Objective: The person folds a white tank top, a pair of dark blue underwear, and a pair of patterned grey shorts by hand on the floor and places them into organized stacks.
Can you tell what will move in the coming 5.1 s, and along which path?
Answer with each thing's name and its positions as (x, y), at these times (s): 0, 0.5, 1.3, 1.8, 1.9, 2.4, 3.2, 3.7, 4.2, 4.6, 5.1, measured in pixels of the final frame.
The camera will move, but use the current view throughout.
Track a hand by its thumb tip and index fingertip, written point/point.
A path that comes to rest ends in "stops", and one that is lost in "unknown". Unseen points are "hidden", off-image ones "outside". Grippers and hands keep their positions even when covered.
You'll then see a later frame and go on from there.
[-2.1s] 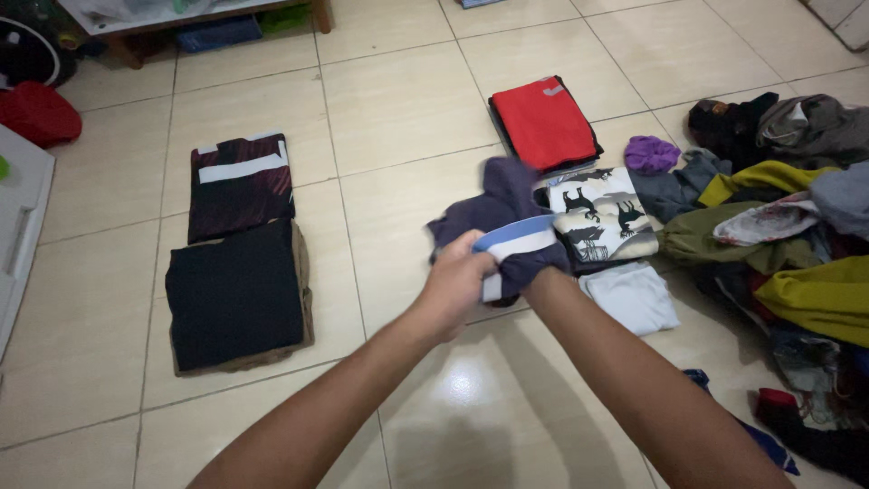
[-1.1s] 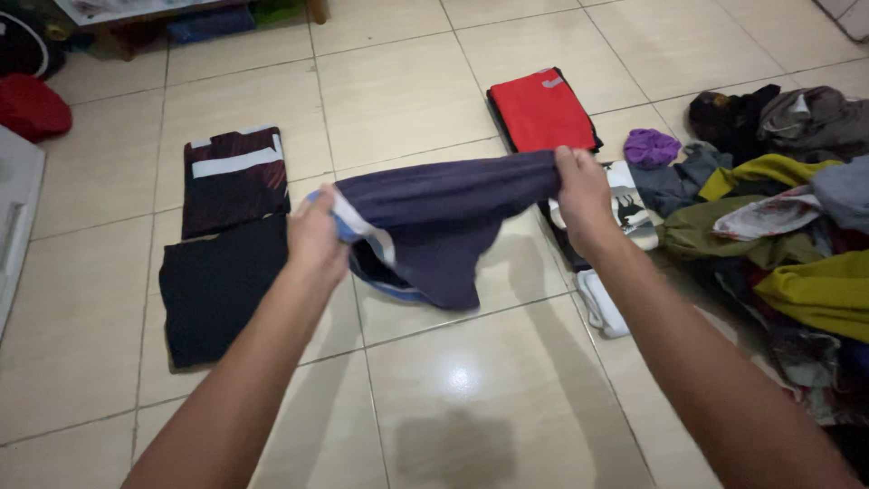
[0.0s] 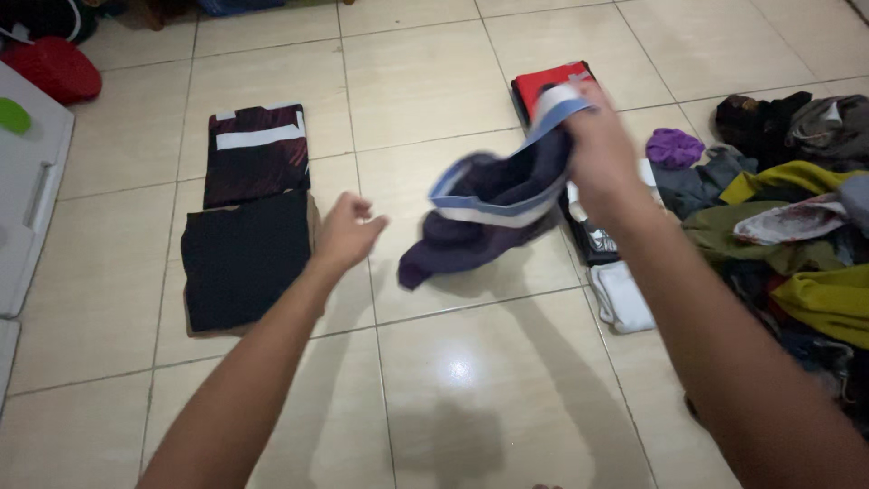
dark blue underwear with blue and white waistband: (489, 204) (486, 252) (454, 283) (456, 235) (458, 213) (440, 245) (442, 222) (457, 86) (453, 240) (433, 150) (439, 230)
left hand: (388, 218)/(366, 205) (469, 217)/(468, 189) (470, 225)/(472, 195) (376, 198)/(382, 176) (345, 205)/(348, 183) (322, 204)/(339, 198) (295, 201)/(311, 192) (292, 169)/(322, 145) (301, 154)/(318, 147) (298, 187)/(314, 170) (483, 305)/(479, 291)
right hand: (565, 104)/(555, 98) (480, 179)/(476, 179) (461, 211)/(468, 201) (521, 167)/(523, 172) (574, 144)/(573, 146) (615, 177)/(605, 166) (602, 179)/(603, 175) (614, 156)/(594, 149) (605, 141)/(593, 142) (575, 208)/(572, 197) (551, 246)/(566, 247)

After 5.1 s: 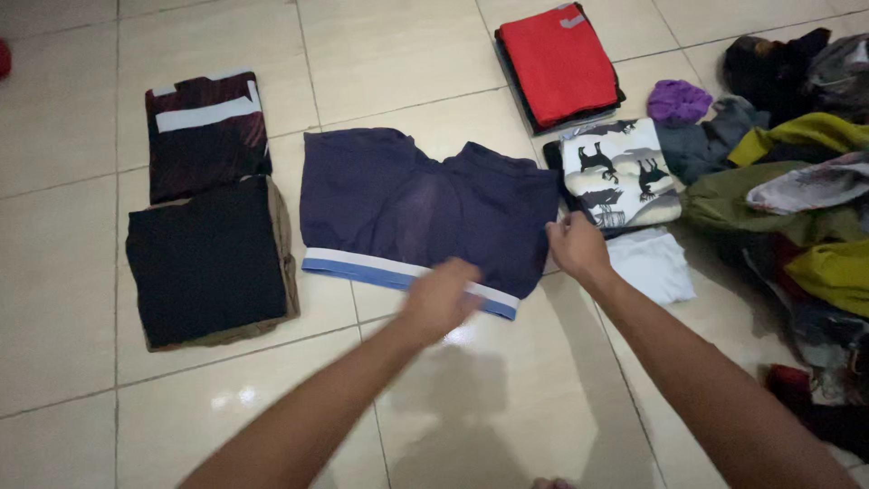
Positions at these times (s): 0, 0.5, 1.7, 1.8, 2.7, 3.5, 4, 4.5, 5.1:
dark blue underwear with blue and white waistband: (424, 217) (421, 214) (421, 212) (419, 210) (428, 237) (437, 245) stops
left hand: (477, 301)/(472, 284) (508, 315)/(504, 295) (387, 277)/(371, 271) (383, 278)/(369, 273) (396, 317)/(391, 300) (385, 313)/(394, 308) (371, 264)/(359, 257) (359, 240)/(351, 229) (366, 255)/(362, 255)
right hand: (549, 225)/(565, 224) (544, 207)/(545, 211) (370, 182)/(350, 175) (371, 181)/(360, 173) (525, 262)/(519, 238) (521, 295)/(515, 283) (499, 231)/(497, 231) (513, 228)/(511, 225) (520, 239)/(513, 245)

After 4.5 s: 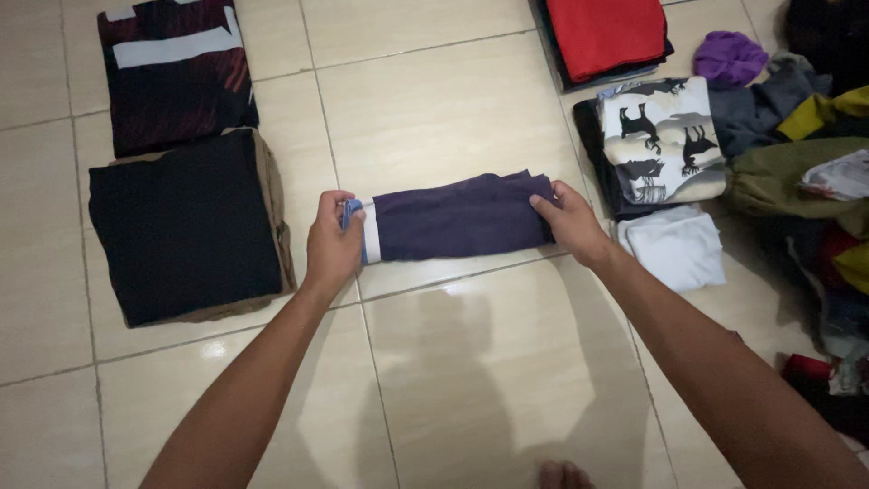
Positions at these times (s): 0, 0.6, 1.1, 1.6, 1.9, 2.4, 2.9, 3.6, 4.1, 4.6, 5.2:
dark blue underwear with blue and white waistband: (452, 220) (451, 225) (452, 229) (452, 223) (451, 225) (449, 228) (446, 223) (449, 233) (456, 232) (408, 250) (402, 248)
left hand: (360, 212)/(350, 199) (368, 229)/(362, 227) (371, 239)/(358, 248) (360, 218)/(347, 226) (366, 235)/(357, 245) (367, 248)/(352, 263) (349, 261)/(348, 259) (369, 274)/(343, 245) (452, 297)/(435, 239) (375, 211)/(378, 223) (389, 205)/(393, 219)
right hand: (534, 200)/(531, 194) (541, 212)/(531, 217) (537, 208)/(535, 206) (534, 208)/(539, 208) (538, 210)/(532, 210) (533, 209)/(544, 212) (422, 254)/(421, 244) (386, 256)/(384, 225) (531, 202)/(534, 200) (428, 211)/(430, 214) (428, 234)/(426, 215)

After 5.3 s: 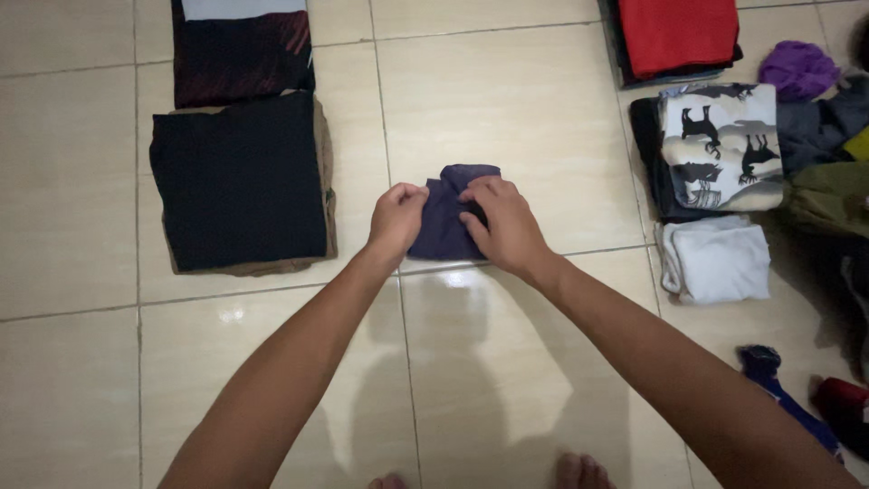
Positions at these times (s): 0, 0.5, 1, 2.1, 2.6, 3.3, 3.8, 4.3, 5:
dark blue underwear with blue and white waistband: (445, 217) (432, 212) (437, 195) (389, 233) (251, 352) (246, 345) (258, 356) stops
left hand: (428, 184)/(428, 197) (381, 184)/(384, 195) (441, 210)/(431, 182) (360, 209)/(384, 219) (240, 344)/(189, 330) (310, 349)/(258, 311) (487, 281)/(451, 223) (755, 316)/(746, 269) (776, 333)/(773, 308)
right hand: (466, 218)/(464, 199) (470, 240)/(466, 207) (459, 237)/(449, 194) (431, 225)/(405, 195) (315, 346)/(313, 303) (351, 310)/(354, 283) (491, 250)/(510, 213) (764, 311)/(774, 301) outside

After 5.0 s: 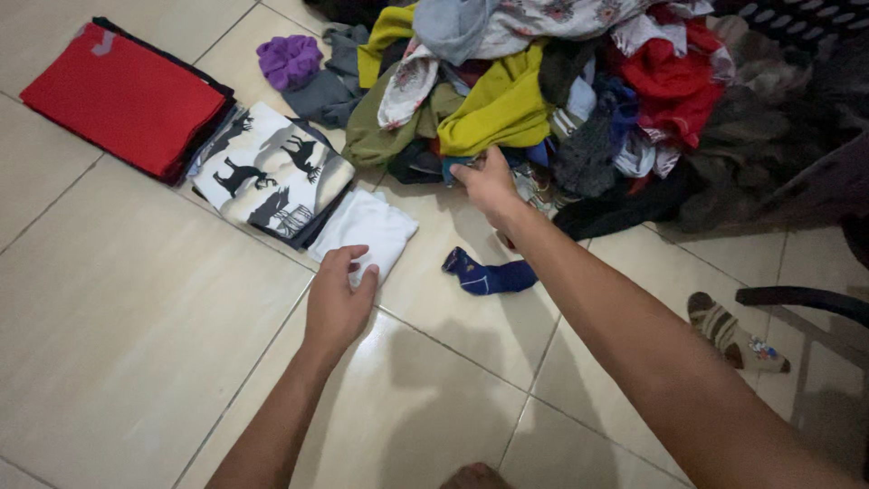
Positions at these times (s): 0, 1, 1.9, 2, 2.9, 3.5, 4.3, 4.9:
grey patterned shorts: (587, 158) (587, 158) (228, 238) (33, 335) outside outside outside outside
left hand: (375, 267)/(365, 248) (328, 262)/(319, 237) (351, 307)/(263, 214) (318, 298)/(255, 227) outside outside outside outside
right hand: (452, 165)/(462, 149) outside (284, 107)/(360, 136) (11, 217)/(138, 232) outside/(12, 337) outside outside outside

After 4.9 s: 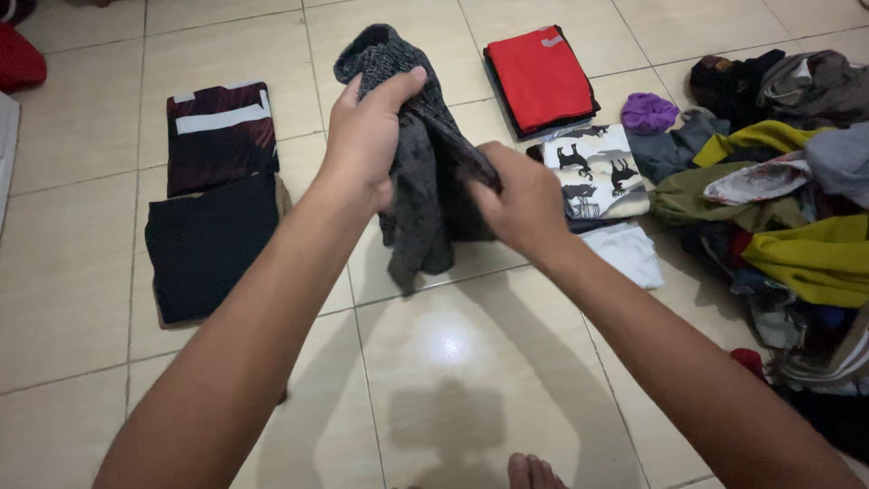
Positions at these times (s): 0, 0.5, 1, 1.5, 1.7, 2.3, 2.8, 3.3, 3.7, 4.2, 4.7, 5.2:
grey patterned shorts: (421, 163) (437, 175) (405, 245) (412, 247) (411, 243) (412, 239) (414, 239) (426, 240) (414, 235) (443, 229) (425, 213) (437, 152)
left hand: (414, 73)/(410, 71) (369, 72)/(345, 61) (297, 217)/(257, 210) (375, 304)/(367, 259) (377, 313)/(366, 270) (361, 285)/(363, 265) (341, 288)/(345, 276) (358, 308)/(352, 285) (365, 300)/(363, 282) (336, 275)/(336, 257) (286, 237)/(291, 237) (275, 152)/(280, 133)
right hand: (468, 178)/(471, 161) (510, 181)/(514, 159) (458, 329)/(454, 307) (517, 268)/(507, 248) (483, 322)/(486, 297) (504, 259)/(502, 251) (518, 275)/(519, 265) (538, 274)/(534, 261) (538, 201)/(533, 194) (540, 184)/(533, 178) (566, 180)/(541, 171) (590, 115)/(580, 108)

